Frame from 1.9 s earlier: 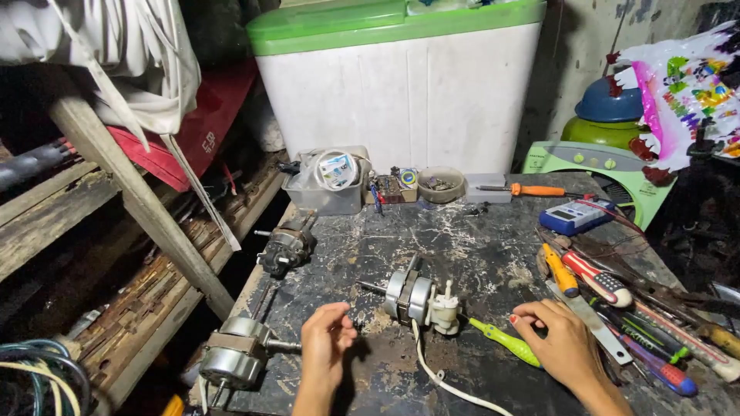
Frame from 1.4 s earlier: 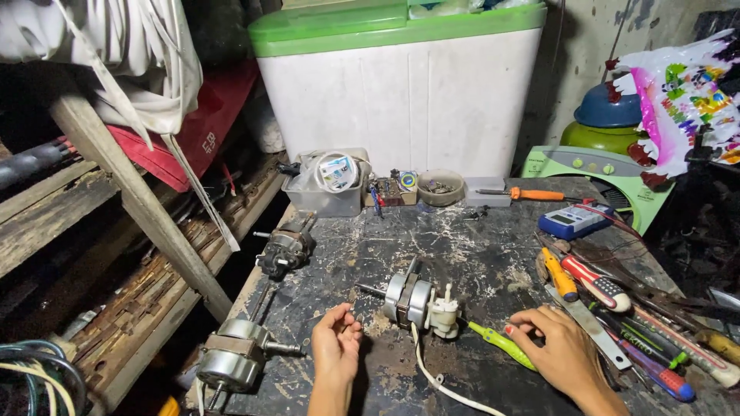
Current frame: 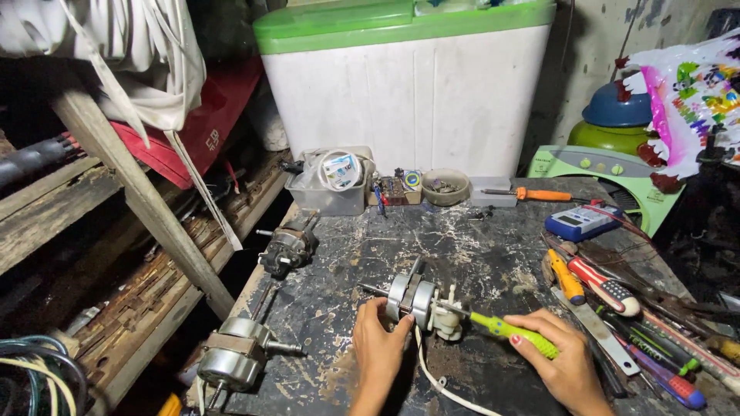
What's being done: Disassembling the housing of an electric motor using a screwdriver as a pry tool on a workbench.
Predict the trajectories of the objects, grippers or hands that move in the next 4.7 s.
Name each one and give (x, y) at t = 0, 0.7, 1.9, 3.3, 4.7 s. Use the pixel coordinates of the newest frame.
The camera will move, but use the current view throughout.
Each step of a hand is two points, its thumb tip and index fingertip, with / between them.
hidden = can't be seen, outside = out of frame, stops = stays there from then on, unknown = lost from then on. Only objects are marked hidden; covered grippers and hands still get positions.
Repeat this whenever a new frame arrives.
lime green screwdriver: (495, 326) (493, 327) (478, 328) (469, 329) (464, 322)
left hand: (409, 319)/(386, 303) (369, 315)/(370, 306) (397, 311)/(390, 298) (390, 303)/(396, 296) (400, 313)/(404, 308)
right hand: (514, 342)/(508, 326) (512, 342)/(507, 328) (495, 343)/(490, 327) (485, 349)/(480, 321) (474, 326)/(476, 317)

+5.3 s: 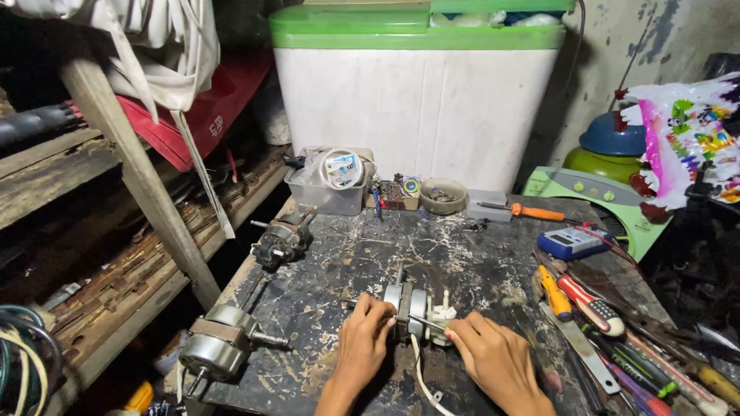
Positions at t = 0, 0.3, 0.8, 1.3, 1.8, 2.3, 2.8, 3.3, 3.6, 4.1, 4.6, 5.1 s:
lime green screwdriver: (444, 329) (455, 344) (504, 338) (478, 321) (465, 345) (467, 352) (467, 348) (465, 351) (464, 349) (467, 345) (476, 333) (473, 346)
silver motor with white gearbox and cord: (414, 311) (414, 307) (417, 312) (404, 306) (405, 309) (404, 308) (412, 312) (412, 316) (412, 315) (422, 317) (418, 323) (413, 332)
left hand: (388, 321)/(392, 315) (389, 319)/(391, 311) (413, 329)/(396, 297) (379, 298)/(389, 282) (390, 300)/(394, 276) (377, 301)/(387, 281) (386, 305)/(390, 293) (384, 308)/(388, 297) (386, 307)/(390, 297) (413, 293)/(417, 284) (410, 281)/(417, 284) (413, 293)/(423, 294)
right hand: (454, 333)/(456, 329) (451, 349)/(445, 340) (526, 318)/(506, 318) (480, 343)/(480, 306) (473, 362)/(463, 336) (478, 366)/(466, 341) (476, 364)/(465, 339) (474, 366)/(469, 342) (474, 368)/(471, 338) (475, 363)/(475, 341) (482, 344)/(486, 327) (484, 356)/(483, 343)

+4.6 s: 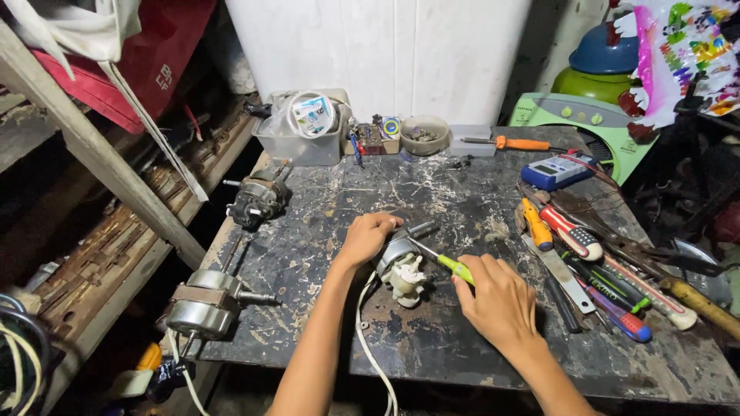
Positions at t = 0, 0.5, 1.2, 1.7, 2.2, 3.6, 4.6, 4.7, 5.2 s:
lime green screwdriver: (456, 267) (454, 279) (455, 278) (450, 275) (453, 283) (454, 279) (454, 280) (456, 278) (458, 273)
silver motor with white gearbox and cord: (400, 262) (398, 274) (399, 277) (401, 277) (403, 279) (400, 280) stops
left hand: (389, 222)/(397, 225) (394, 233)/(404, 234) (383, 243)/(392, 242) (389, 239)/(393, 239) stops
right hand: (461, 276)/(465, 260) (464, 288)/(464, 275) (466, 290)/(459, 269) (456, 288)/(457, 269) (459, 299)/(454, 274) (460, 286)/(458, 269) (458, 296)/(458, 274) (459, 294)/(460, 272) (461, 292)/(463, 268)

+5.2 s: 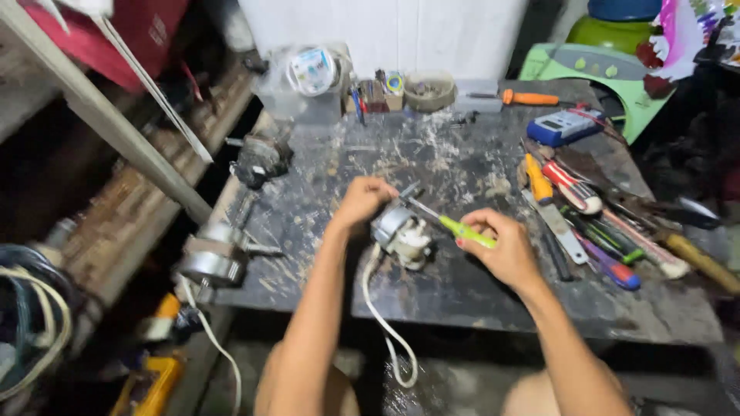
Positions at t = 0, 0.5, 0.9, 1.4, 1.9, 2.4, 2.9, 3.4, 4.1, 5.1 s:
lime green screwdriver: (459, 229) (453, 213) (432, 196) (466, 190) (439, 194) (442, 199) (432, 226) (433, 227) (440, 239) (424, 218)
silver motor with white gearbox and cord: (398, 231) (399, 229) (403, 229) (397, 226) (408, 221) (408, 221) (387, 217) (400, 222) (386, 218) (366, 219)
small metal screw: hidden hidden (404, 202) (438, 195) (417, 191) hidden hidden hidden hidden hidden
left hand: (393, 197)/(398, 195) (397, 200)/(400, 194) (399, 203)/(402, 197) (388, 194)/(390, 184) (414, 193)/(415, 194) (317, 178)/(318, 179) (332, 192)/(331, 186) (382, 218)/(380, 194) (382, 215)/(379, 187) (375, 206)/(372, 185)
right hand: (461, 247)/(464, 224) (433, 221)/(437, 217) (409, 204)/(415, 207) (446, 196)/(448, 198) (418, 200)/(423, 206) (426, 208)/(428, 203) (412, 236)/(422, 221) (422, 245)/(429, 213) (448, 252)/(441, 229) (442, 225)/(431, 213)

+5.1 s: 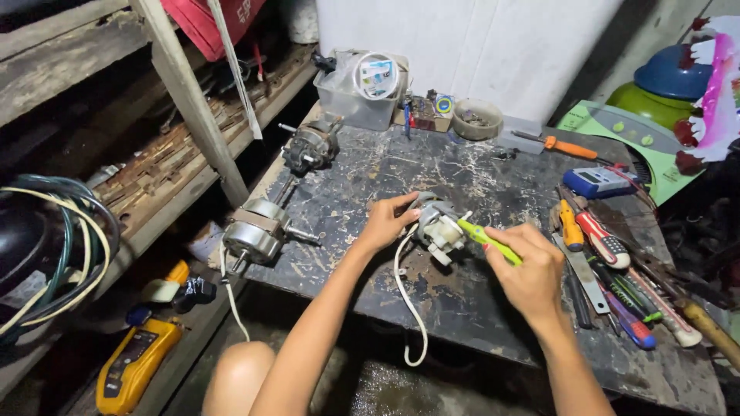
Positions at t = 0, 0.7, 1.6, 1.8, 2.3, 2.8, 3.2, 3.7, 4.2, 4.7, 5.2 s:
lime green screwdriver: (476, 235) (470, 233) (457, 234) (462, 238) (462, 244) (457, 254) (451, 254) (465, 251) (458, 255) (465, 239) (476, 259)
silver motor with white gearbox and cord: (435, 223) (439, 224) (441, 223) (441, 225) (440, 227) (438, 233) (437, 230) (448, 233) (450, 232) (448, 235) (456, 239)
left hand: (419, 215)/(418, 195) (421, 215)/(421, 195) (409, 208)/(421, 197) (410, 211)/(419, 202) (412, 215)/(418, 209) (411, 222)/(417, 217) (410, 218)/(416, 214) (417, 223)/(425, 215) (414, 219)/(419, 217) (418, 226)/(425, 220) (419, 226)/(424, 223)
right hand: (492, 245)/(486, 231) (481, 240)/(476, 229) (468, 248)/(470, 239) (474, 248)/(490, 258) (473, 253)/(491, 260) (473, 265)/(481, 266) (457, 265)/(472, 265) (473, 265)/(481, 259) (461, 268)/(472, 259) (474, 251)/(460, 236) (490, 277)/(481, 252)

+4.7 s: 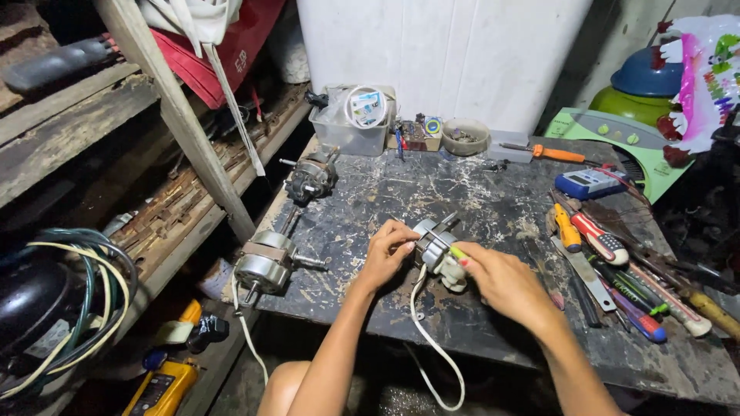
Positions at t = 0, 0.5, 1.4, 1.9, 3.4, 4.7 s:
lime green screwdriver: (457, 252) (471, 271) (473, 273) (466, 275) (464, 272) (456, 268)
right hand: (466, 263)/(452, 249) (486, 286)/(474, 263) (489, 288)/(477, 268) (483, 282)/(475, 276) (480, 288)/(478, 271) (472, 288)/(463, 270)

